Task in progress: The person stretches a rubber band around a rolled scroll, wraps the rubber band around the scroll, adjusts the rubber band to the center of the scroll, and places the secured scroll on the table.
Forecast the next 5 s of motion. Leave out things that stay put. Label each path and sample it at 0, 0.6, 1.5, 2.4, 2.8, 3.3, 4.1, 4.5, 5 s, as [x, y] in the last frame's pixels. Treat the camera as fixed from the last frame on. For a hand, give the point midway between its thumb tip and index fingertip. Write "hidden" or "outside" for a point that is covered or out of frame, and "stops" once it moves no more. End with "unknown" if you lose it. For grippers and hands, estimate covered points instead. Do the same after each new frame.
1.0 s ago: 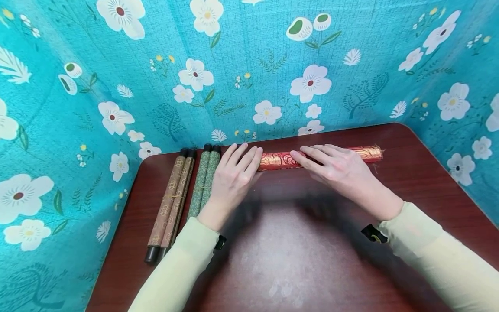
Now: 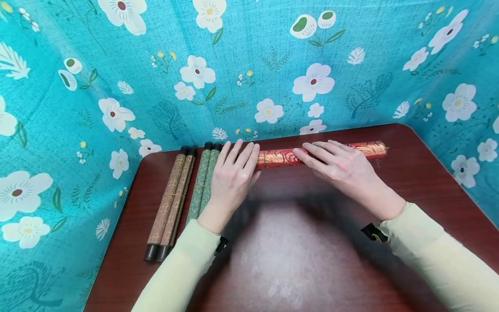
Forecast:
red and gold patterned scroll: [306, 156] [301, 156] [295, 155] [287, 155] [287, 155] stops
left hand: [265, 156] [271, 154] [260, 149] [253, 153] [250, 154] [255, 157] stops
right hand: [308, 156] [303, 156] [301, 157] [325, 152] [325, 152] [325, 155] stops

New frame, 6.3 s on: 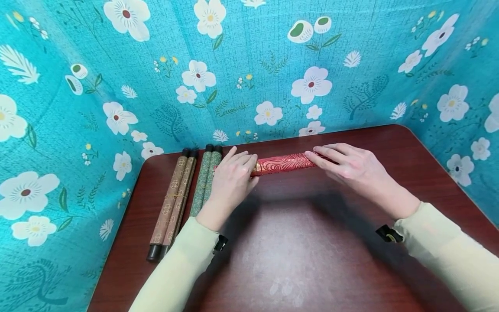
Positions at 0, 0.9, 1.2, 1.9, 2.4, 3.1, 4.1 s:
red and gold patterned scroll: [285, 163] [284, 162] [281, 163] [279, 162] [275, 161] [276, 156] [268, 155]
left hand: [262, 166] [260, 165] [265, 165] [263, 163] [271, 161] [264, 154] [258, 152]
right hand: [319, 160] [317, 158] [315, 160] [314, 158] [309, 159] [314, 152] [307, 152]

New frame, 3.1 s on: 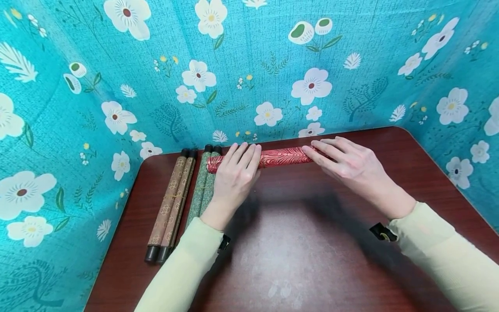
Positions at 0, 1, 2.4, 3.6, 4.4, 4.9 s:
red and gold patterned scroll: [277, 157] [269, 156] [265, 158] [263, 158] [266, 157] [269, 157]
left hand: [264, 155] [258, 152] [273, 155] [275, 155] [260, 154] [262, 156]
right hand: [315, 154] [308, 154] [302, 157] [301, 156] [305, 155] [308, 154]

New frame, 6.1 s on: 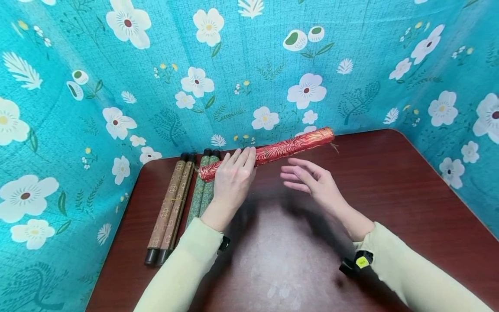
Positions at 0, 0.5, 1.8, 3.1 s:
red and gold patterned scroll: [266, 154] [268, 158] [270, 167] [235, 196]
left hand: [259, 155] [261, 157] [259, 166] [234, 161]
right hand: [294, 165] [296, 154] [279, 149] [239, 179]

